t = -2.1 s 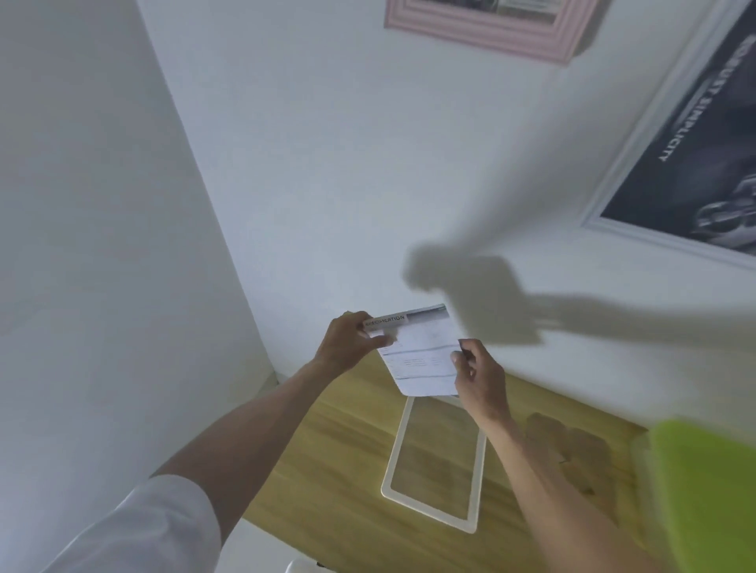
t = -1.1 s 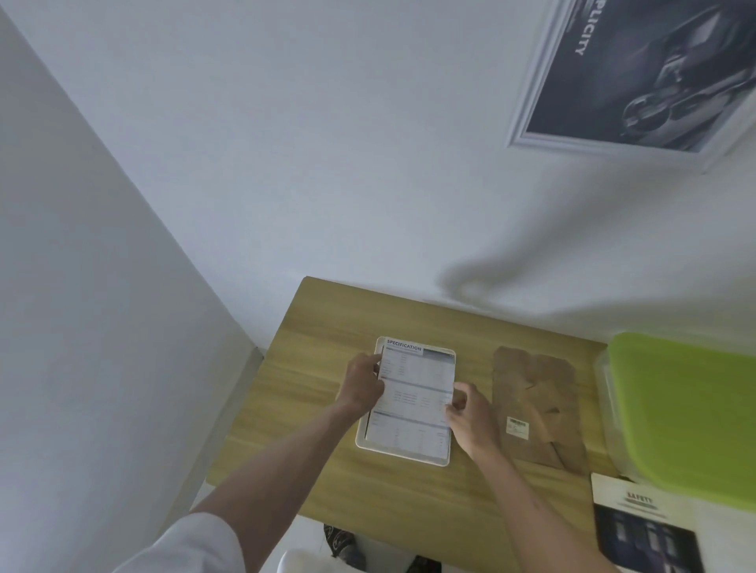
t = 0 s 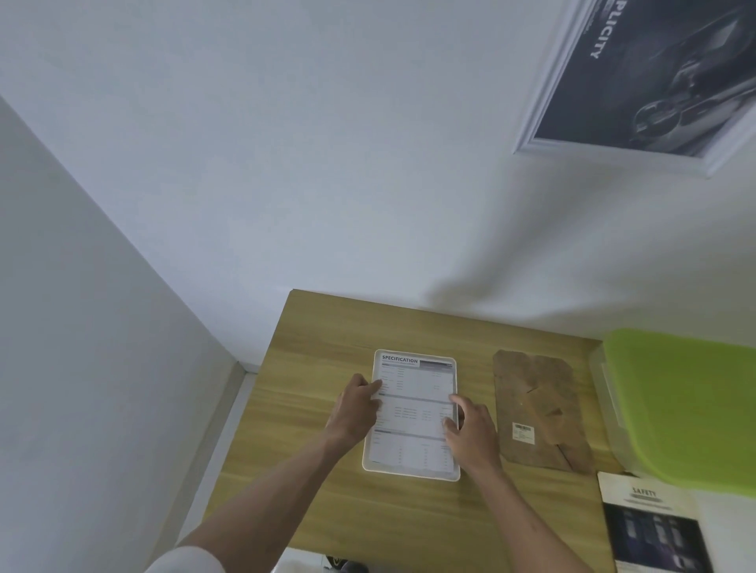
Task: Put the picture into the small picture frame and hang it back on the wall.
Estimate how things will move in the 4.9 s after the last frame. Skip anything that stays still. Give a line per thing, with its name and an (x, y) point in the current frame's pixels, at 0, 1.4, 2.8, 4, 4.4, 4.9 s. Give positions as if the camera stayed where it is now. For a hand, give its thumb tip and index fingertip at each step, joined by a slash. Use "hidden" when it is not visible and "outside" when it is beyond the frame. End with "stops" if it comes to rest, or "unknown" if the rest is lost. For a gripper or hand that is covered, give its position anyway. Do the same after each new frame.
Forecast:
brown frame backing board: (541, 410) (544, 408) (415, 414) stops
left hand: (375, 399)/(379, 382) (520, 414)/(504, 405) (373, 441)/(375, 392) (377, 452)/(377, 383) (374, 446)/(393, 357) (376, 436)/(395, 356)
right hand: (448, 418)/(451, 395) (566, 423)/(580, 395) (451, 453)/(462, 399) (445, 449)/(457, 404) (446, 454)/(443, 366) (441, 448)/(440, 363)

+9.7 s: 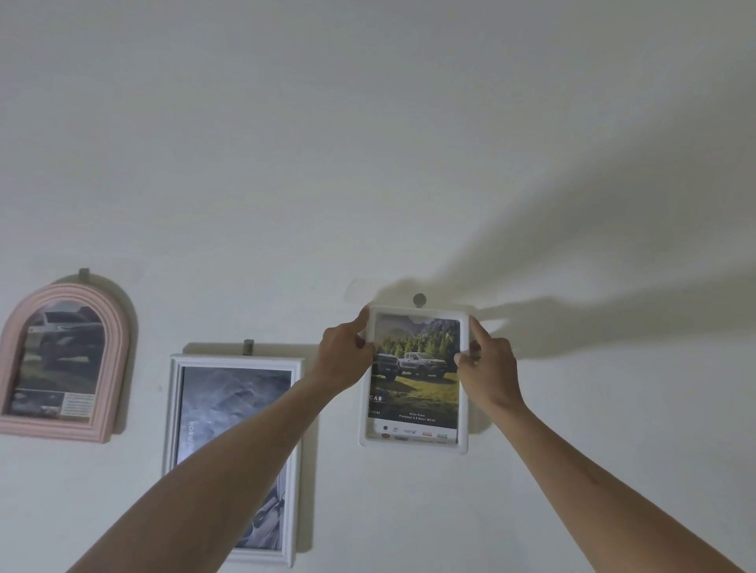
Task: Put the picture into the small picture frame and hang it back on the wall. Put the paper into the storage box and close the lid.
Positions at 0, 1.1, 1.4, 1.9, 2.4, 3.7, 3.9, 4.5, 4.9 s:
left hand: (371, 342)/(372, 302) (375, 351)/(366, 320) (374, 350)/(368, 317) (378, 349)/(368, 312) (375, 390)/(353, 359) outside outside outside outside
right hand: (462, 353)/(471, 312) (458, 367)/(467, 346) (461, 367)/(464, 352) (454, 367)/(465, 353) (462, 406)/(484, 386) outside outside outside outside

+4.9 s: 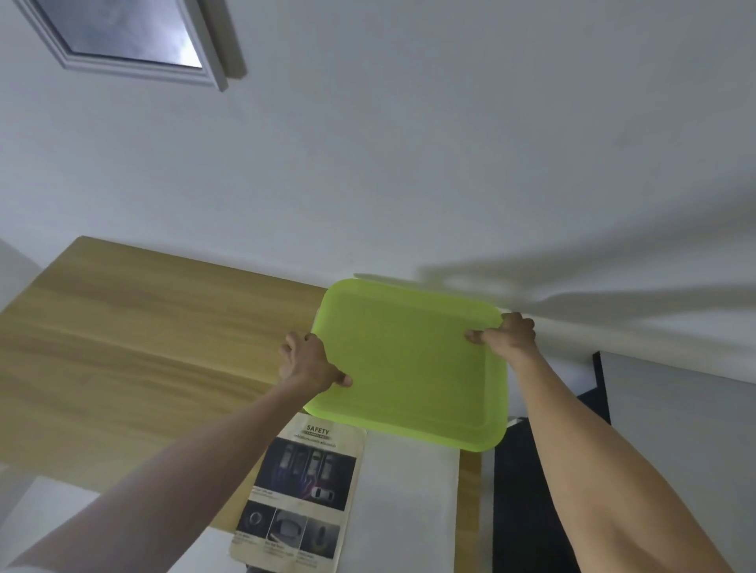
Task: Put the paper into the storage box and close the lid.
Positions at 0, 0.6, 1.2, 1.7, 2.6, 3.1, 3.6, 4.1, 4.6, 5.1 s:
green storage box lid: (409, 363) (408, 360) (359, 357) (223, 328) (214, 328) stops
safety brochure and white paper: (353, 502) (353, 502) (353, 502) (353, 502) (353, 502) (353, 502) (353, 502) (358, 505) (362, 510) (343, 526)
left hand: (352, 380)/(312, 351) (356, 375)/(311, 342) (276, 359)/(262, 324) (141, 335)/(142, 308) (150, 332)/(141, 316) (152, 327)/(134, 307) (279, 453)/(253, 437) (302, 504)/(253, 460) (303, 499)/(277, 471) (258, 518)/(266, 487)
right hand: (459, 332)/(497, 328) (475, 340)/(514, 325) (419, 363)/(445, 339) (274, 336)/(317, 324) (263, 333)/(300, 330) (261, 318)/(287, 308) (415, 454)/(433, 440) (411, 532)/(455, 520) (405, 537)/(458, 516) (424, 555)/(442, 525)

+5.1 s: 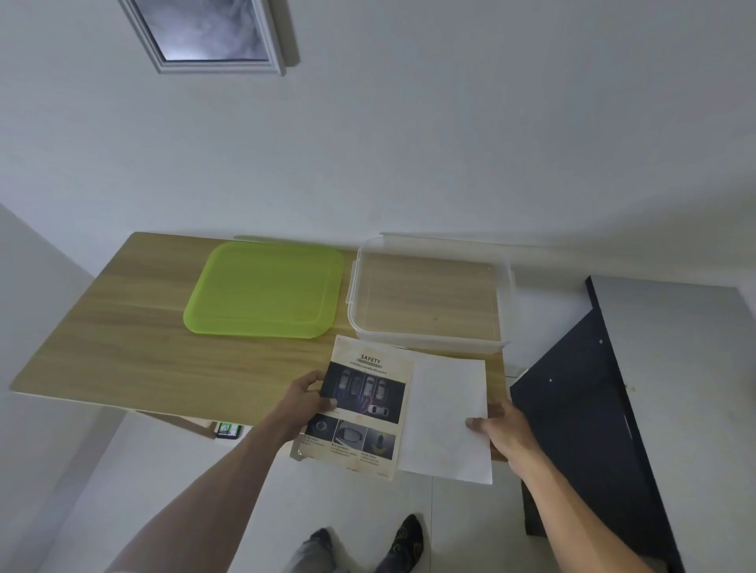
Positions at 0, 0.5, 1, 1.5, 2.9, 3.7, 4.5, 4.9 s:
green storage box lid: (267, 289) (267, 289) (267, 289) (267, 289) (267, 289) (267, 289) (250, 291) (293, 280)
safety brochure and white paper: (400, 411) (389, 397) (386, 347) (420, 287) (430, 304) stops
left hand: (333, 410)/(335, 390) (313, 393)/(316, 372) (308, 339)/(310, 316) (354, 281)/(356, 263) (410, 316)/(390, 283) (289, 261)/(275, 247) (192, 286)/(174, 289) (230, 271)/(216, 270)
right hand: (467, 425)/(478, 406) (455, 414)/(464, 395) (455, 370)/(468, 349) (481, 295)/(493, 280) (435, 305)/(447, 281) (313, 257)/(331, 245) (274, 298)/(319, 294) (322, 292)/(365, 284)

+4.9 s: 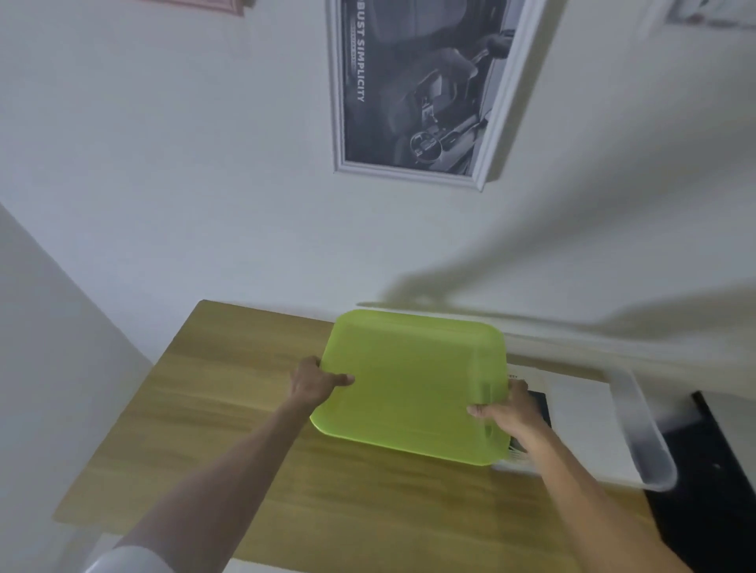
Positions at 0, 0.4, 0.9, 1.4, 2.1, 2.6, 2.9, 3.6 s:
green storage box lid: (413, 386) (519, 404) (575, 410) (569, 413) (568, 415) (570, 413) (563, 411) (561, 410)
left hand: (355, 379)/(328, 371) (468, 390)/(439, 383) (534, 405)/(495, 403) (530, 412)/(494, 406) (528, 417)/(501, 412) (532, 412)/(502, 363) (541, 401)/(502, 365) (541, 396)/(501, 363)
right hand: (460, 412)/(493, 396) (580, 442)/(612, 423) (638, 435)/(650, 424) (628, 434)/(644, 426) (632, 437)/(645, 420) (626, 429)/(638, 377) (606, 404)/(624, 376) (603, 403)/(622, 377)

